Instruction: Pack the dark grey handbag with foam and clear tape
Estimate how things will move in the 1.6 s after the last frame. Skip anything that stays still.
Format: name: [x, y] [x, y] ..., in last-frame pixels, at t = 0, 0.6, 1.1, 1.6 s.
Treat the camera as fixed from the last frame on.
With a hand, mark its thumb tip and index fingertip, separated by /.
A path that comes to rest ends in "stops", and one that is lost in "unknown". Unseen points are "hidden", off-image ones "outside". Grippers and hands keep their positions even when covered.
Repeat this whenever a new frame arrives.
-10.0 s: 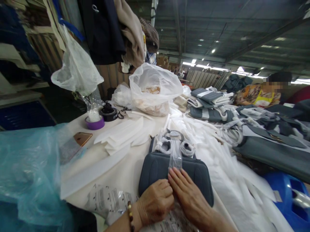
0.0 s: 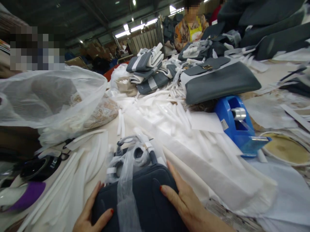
dark grey handbag: [136, 197] [135, 187] [127, 173] [129, 174]
white foam strip: hidden outside [61, 212] [47, 223]
left hand: [109, 202]/[100, 183] [115, 205]/[109, 181] [72, 191]/[69, 188] [69, 184]/[64, 191]
right hand: [163, 186]/[167, 164] [67, 186]/[50, 173] [93, 190]/[101, 190] [92, 196]/[105, 192]

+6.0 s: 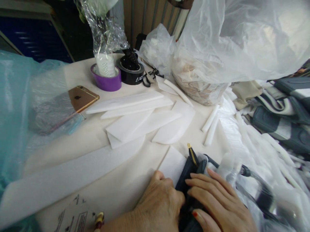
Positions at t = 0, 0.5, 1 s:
dark grey handbag: [208, 203] [207, 203] [218, 205]
white foam strip: [170, 171] [169, 174] [185, 174]
left hand: [181, 216]/[177, 218] [155, 190]/[162, 171] [175, 184]/[172, 185]
right hand: [194, 205]/[186, 194] [192, 203]/[190, 207] [194, 205]/[193, 210]

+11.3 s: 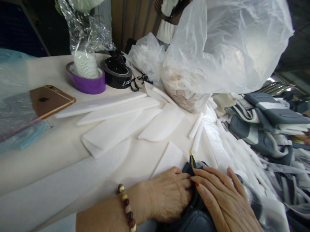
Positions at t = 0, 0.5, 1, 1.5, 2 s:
dark grey handbag: [206, 206] [207, 208] [204, 209] [205, 208] [212, 212]
white foam strip: hidden [167, 165] [166, 189] [167, 192] [195, 175]
right hand: [207, 191]/[193, 182] [200, 179]/[194, 188] [200, 182]/[196, 193] [199, 189]/[196, 193] [201, 190]/[198, 196]

